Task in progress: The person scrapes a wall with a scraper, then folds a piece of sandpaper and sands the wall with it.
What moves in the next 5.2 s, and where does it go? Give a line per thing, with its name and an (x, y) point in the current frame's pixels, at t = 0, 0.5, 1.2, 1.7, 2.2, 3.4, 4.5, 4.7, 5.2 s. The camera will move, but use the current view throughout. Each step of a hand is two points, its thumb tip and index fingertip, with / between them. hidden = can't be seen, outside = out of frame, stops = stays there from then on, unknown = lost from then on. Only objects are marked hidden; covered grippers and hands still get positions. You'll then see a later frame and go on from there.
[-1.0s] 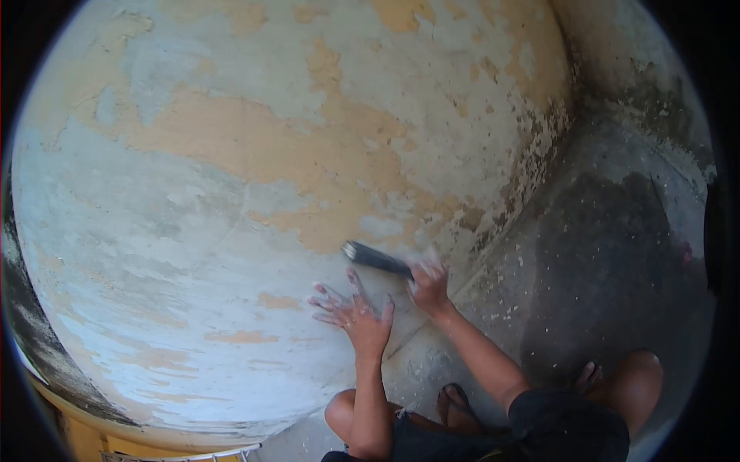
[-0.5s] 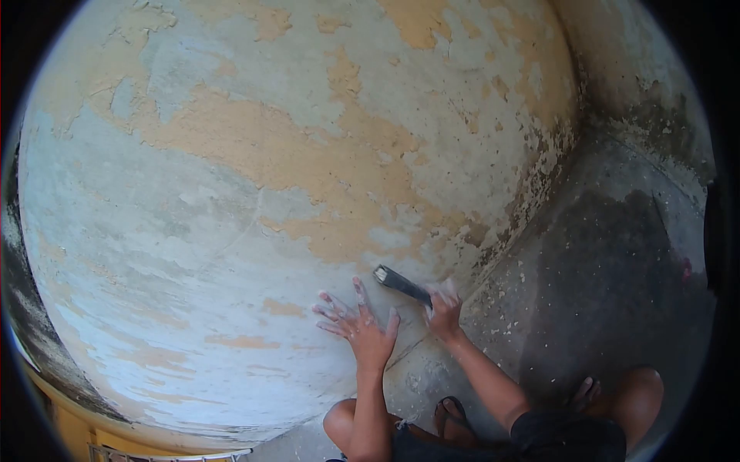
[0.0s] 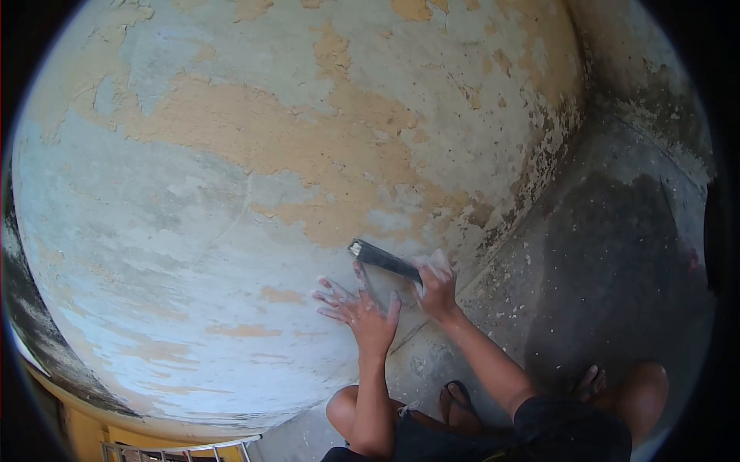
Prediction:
dark-handled scraper: (386, 261) (407, 271) (405, 261) (437, 269) (432, 259) (459, 262) (444, 248) (453, 254) (440, 243)
right hand: (415, 283)/(412, 265) (423, 285)/(420, 268) (428, 277)/(424, 258) (455, 280)/(451, 267) (454, 273)/(449, 256) (474, 271)/(470, 257) (461, 261)/(462, 248) (466, 267)/(467, 257) (460, 258)/(460, 243)

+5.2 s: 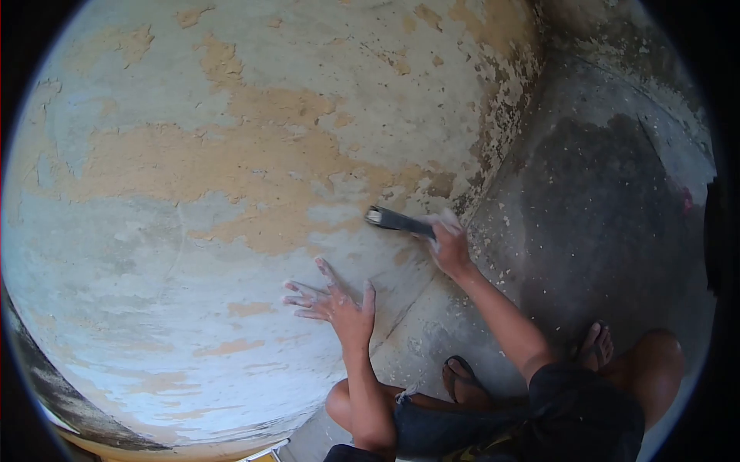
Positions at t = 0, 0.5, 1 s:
dark-handled scraper: (402, 223) (399, 225) (418, 237)
right hand: (427, 234)/(423, 220) (422, 239)/(419, 225) (433, 249)/(432, 238)

